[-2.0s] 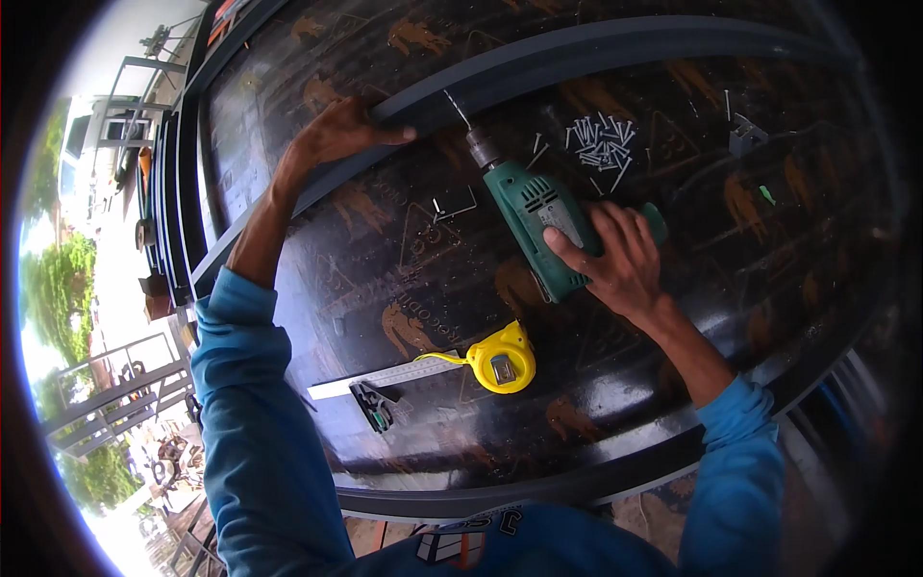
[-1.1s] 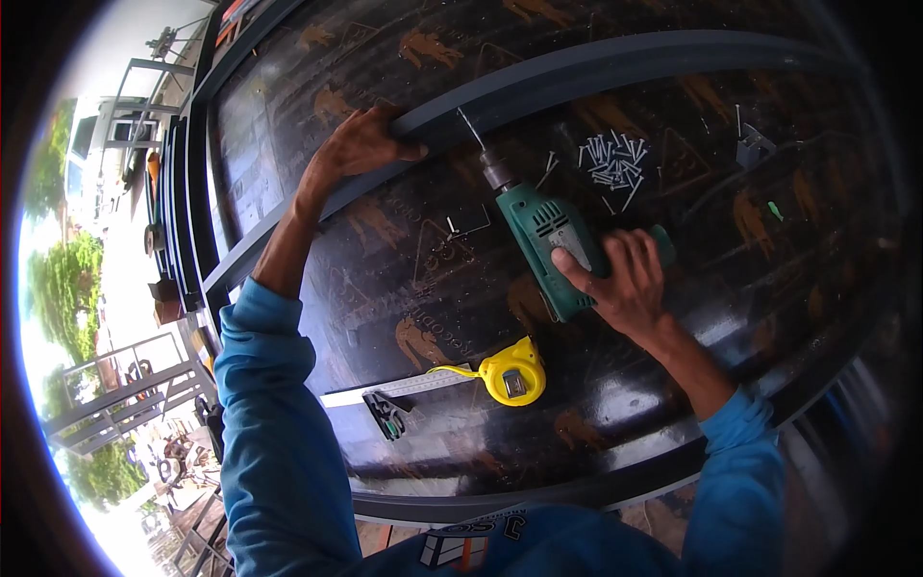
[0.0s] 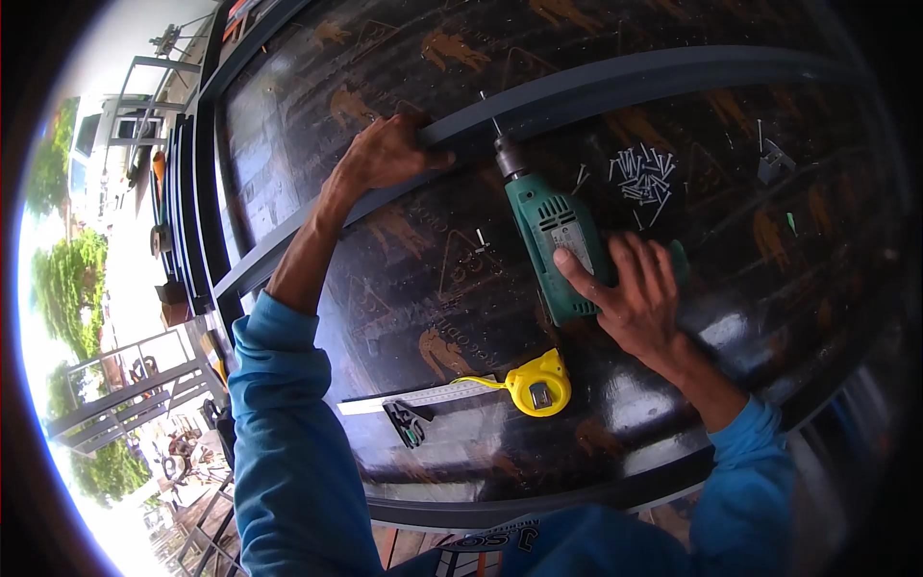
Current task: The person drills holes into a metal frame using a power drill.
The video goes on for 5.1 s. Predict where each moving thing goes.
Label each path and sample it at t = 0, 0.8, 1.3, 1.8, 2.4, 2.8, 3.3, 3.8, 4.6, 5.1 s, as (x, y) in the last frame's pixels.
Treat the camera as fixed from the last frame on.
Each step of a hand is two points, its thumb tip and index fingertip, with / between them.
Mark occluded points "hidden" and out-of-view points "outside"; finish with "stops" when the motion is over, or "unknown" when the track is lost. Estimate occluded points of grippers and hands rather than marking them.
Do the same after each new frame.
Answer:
green corded power drill: (558, 242) (563, 249) (565, 242) (565, 244) (567, 244) (592, 280) (598, 262) (598, 253) stops
right hand: (578, 284)/(557, 261) (592, 293)/(572, 256) (596, 278)/(568, 253) (598, 276)/(569, 255) (590, 282)/(566, 261) (609, 311)/(595, 296) (613, 293)/(609, 273) (612, 285)/(611, 265) (609, 281)/(596, 269) (608, 280)/(596, 267)

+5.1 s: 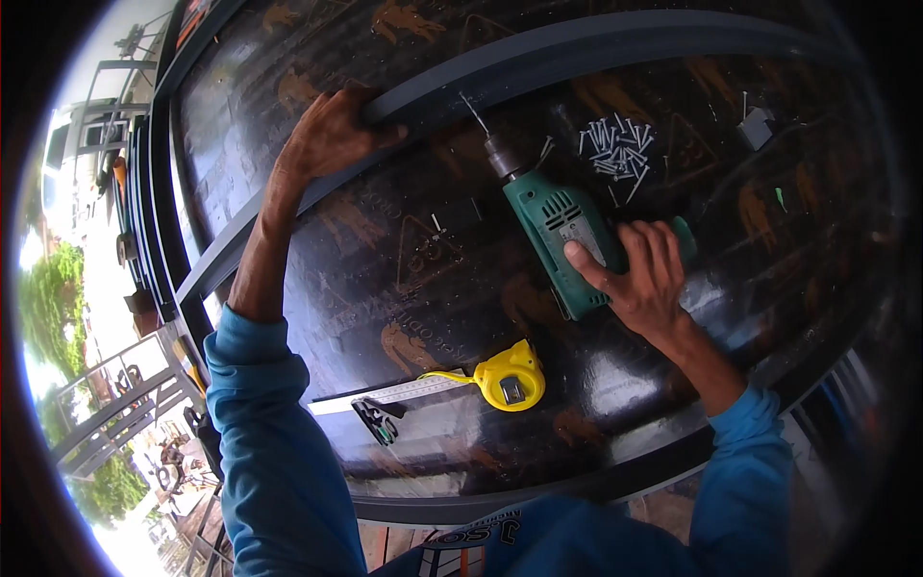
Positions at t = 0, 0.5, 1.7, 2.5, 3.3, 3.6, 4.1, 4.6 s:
green corded power drill: (561, 238) (559, 240) (543, 240) (548, 225) stops
left hand: (398, 129)/(384, 101) (400, 128)/(384, 103) (414, 111)/(378, 91) stops
right hand: (582, 265)/(567, 255) (579, 262)/(559, 257) (583, 259)/(539, 248) (594, 243)/(545, 233) (593, 236)/(550, 225) (591, 237)/(541, 222) (595, 232)/(552, 215) (594, 236)/(542, 229)

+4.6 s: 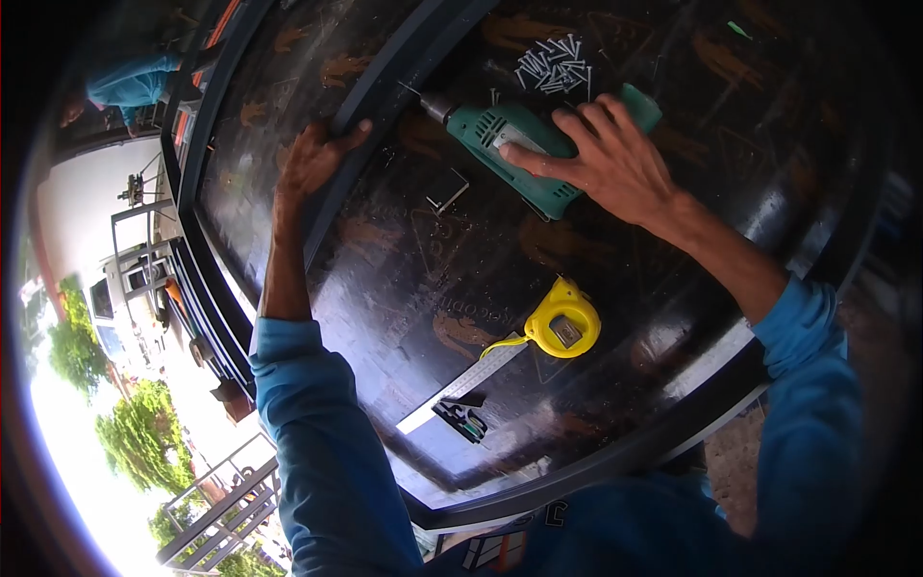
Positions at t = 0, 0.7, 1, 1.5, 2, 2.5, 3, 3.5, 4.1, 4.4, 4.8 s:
green corded power drill: (516, 151) (524, 154) (513, 151) (509, 155) (521, 149) (521, 157) (524, 156) (523, 157) (531, 159) (587, 176) (595, 173)
left hand: (370, 121)/(343, 135) (371, 123)/(349, 130) (369, 122)/(348, 128) (361, 129)/(341, 132) (365, 132)/(350, 128) (373, 133)/(356, 129) (374, 134)/(357, 132) (378, 130)/(359, 133) (380, 125)/(361, 130) (378, 122)/(355, 91) (392, 109)/(385, 78)
right hand: (572, 149)/(505, 157) (582, 149)/(522, 159) (562, 151)/(511, 153) (574, 163)/(499, 156) (577, 163)/(517, 158) (567, 179)/(513, 166) (566, 178)/(517, 160) (570, 176)/(518, 165) (576, 184)/(528, 165) (619, 208)/(584, 190) (626, 206)/(605, 177)

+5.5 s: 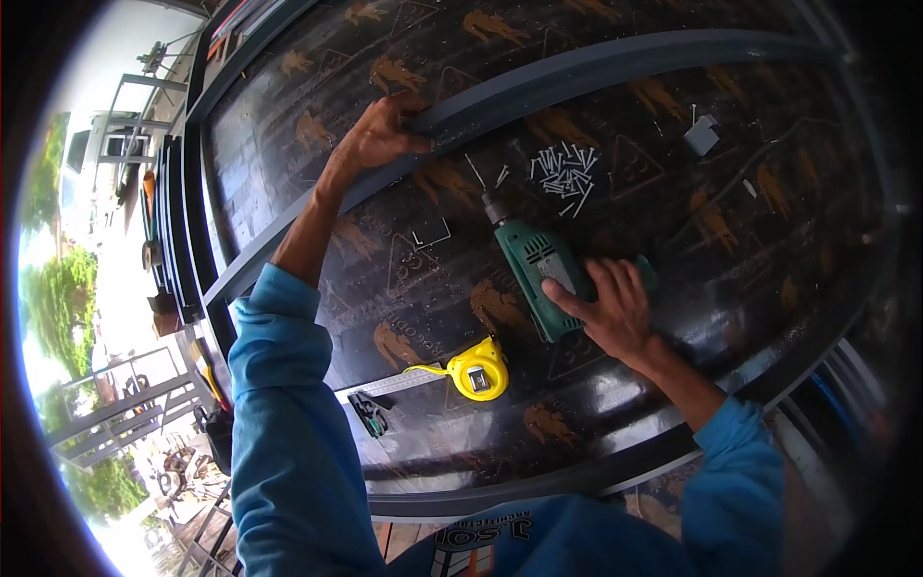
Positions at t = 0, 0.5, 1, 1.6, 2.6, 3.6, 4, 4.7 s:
green corded power drill: (542, 271) (525, 245) (519, 246) (516, 235) (499, 242) (497, 231) (499, 230) (515, 242)
left hand: (425, 145)/(425, 112) (425, 144)/(425, 114) (424, 144)/(420, 105) (423, 143)/(415, 99) (369, 173)/(376, 145) (396, 170)/(378, 151) (400, 160)/(395, 122) (374, 159)/(367, 157)
right hand: (567, 297)/(546, 285) (557, 278)/(527, 260) (548, 275)/(521, 260) (541, 265)/(512, 249) (539, 268)/(490, 243) (541, 249)/(487, 236) (539, 260)/(483, 245) (503, 270)/(527, 219)

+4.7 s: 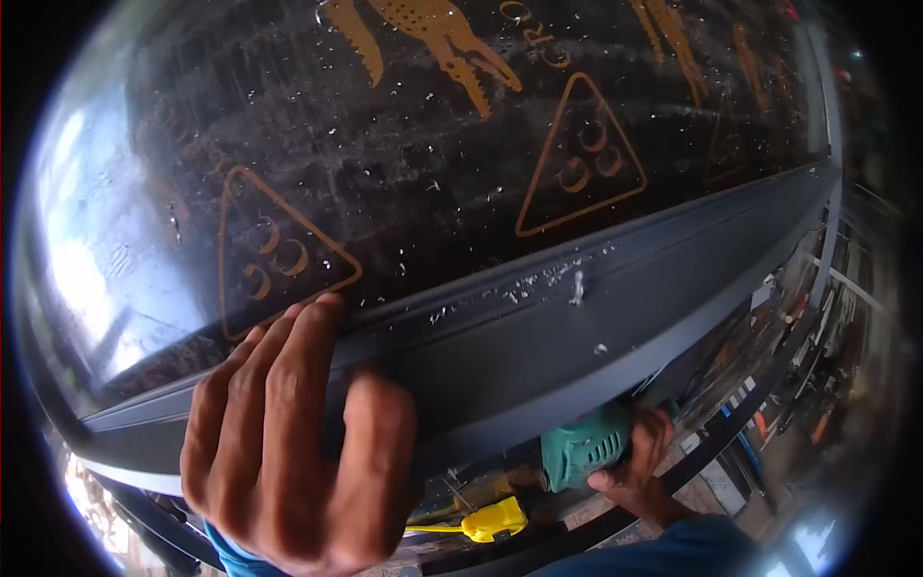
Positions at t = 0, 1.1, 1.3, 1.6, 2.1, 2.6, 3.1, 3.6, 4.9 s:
green corded power drill: (588, 447) (597, 436) (592, 427) (587, 432) (591, 444) (585, 446) (586, 460) (591, 452) (735, 418)
left hand: (366, 384)/(344, 385) (364, 393)/(353, 371) (421, 380)/(374, 336) (453, 390)/(367, 318) (462, 390)/(371, 300) (454, 387)/(379, 311) (452, 383)/(378, 309) (446, 379)/(373, 294) (435, 564)/(400, 563)
right hand: (572, 481)/(611, 423) (597, 458)/(611, 442) (592, 458)/(593, 463) (594, 448)/(597, 472) (613, 450)/(603, 483) (608, 452)/(586, 485) (605, 470)/(582, 498) (615, 460)/(601, 493) (727, 426)/(753, 419)

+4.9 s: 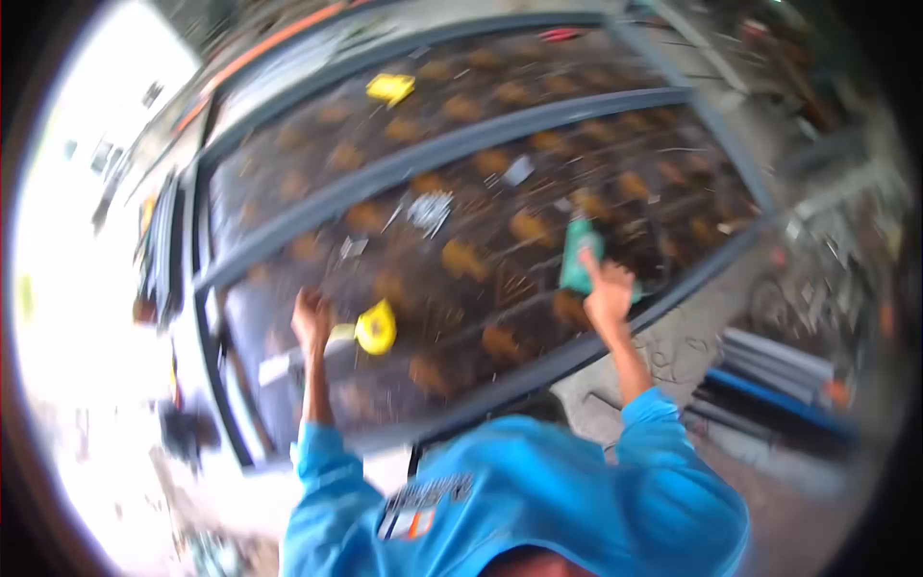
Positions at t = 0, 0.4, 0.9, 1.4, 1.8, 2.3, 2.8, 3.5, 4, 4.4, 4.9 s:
green corded power drill: (583, 257) (598, 251) (599, 242) (661, 243) (814, 148) (827, 86) (787, 40) hidden hidden outside outside
small dark metal angle bracket: (353, 247) (353, 247) (519, 269) (561, 265) (562, 265) (633, 205) (633, 205) (633, 205) hidden hidden hidden
left hand: (332, 288)/(319, 276) (373, 238)/(342, 220) (528, 268)/(513, 245) (564, 271)/(548, 250) (552, 277)/(534, 242) (709, 154)/(693, 149) (703, 154)/(692, 149) (749, 71)/(729, 58) (720, 27)/(722, 36) (695, 8)/(687, 8) (693, 8)/outside
right hand: (607, 285)/(597, 247) (609, 289)/(605, 239) (599, 280)/(603, 230) (678, 262)/(660, 238) (830, 158)/(815, 150) (839, 92)/(825, 84) (802, 52)/(790, 41) outside outside outside outside

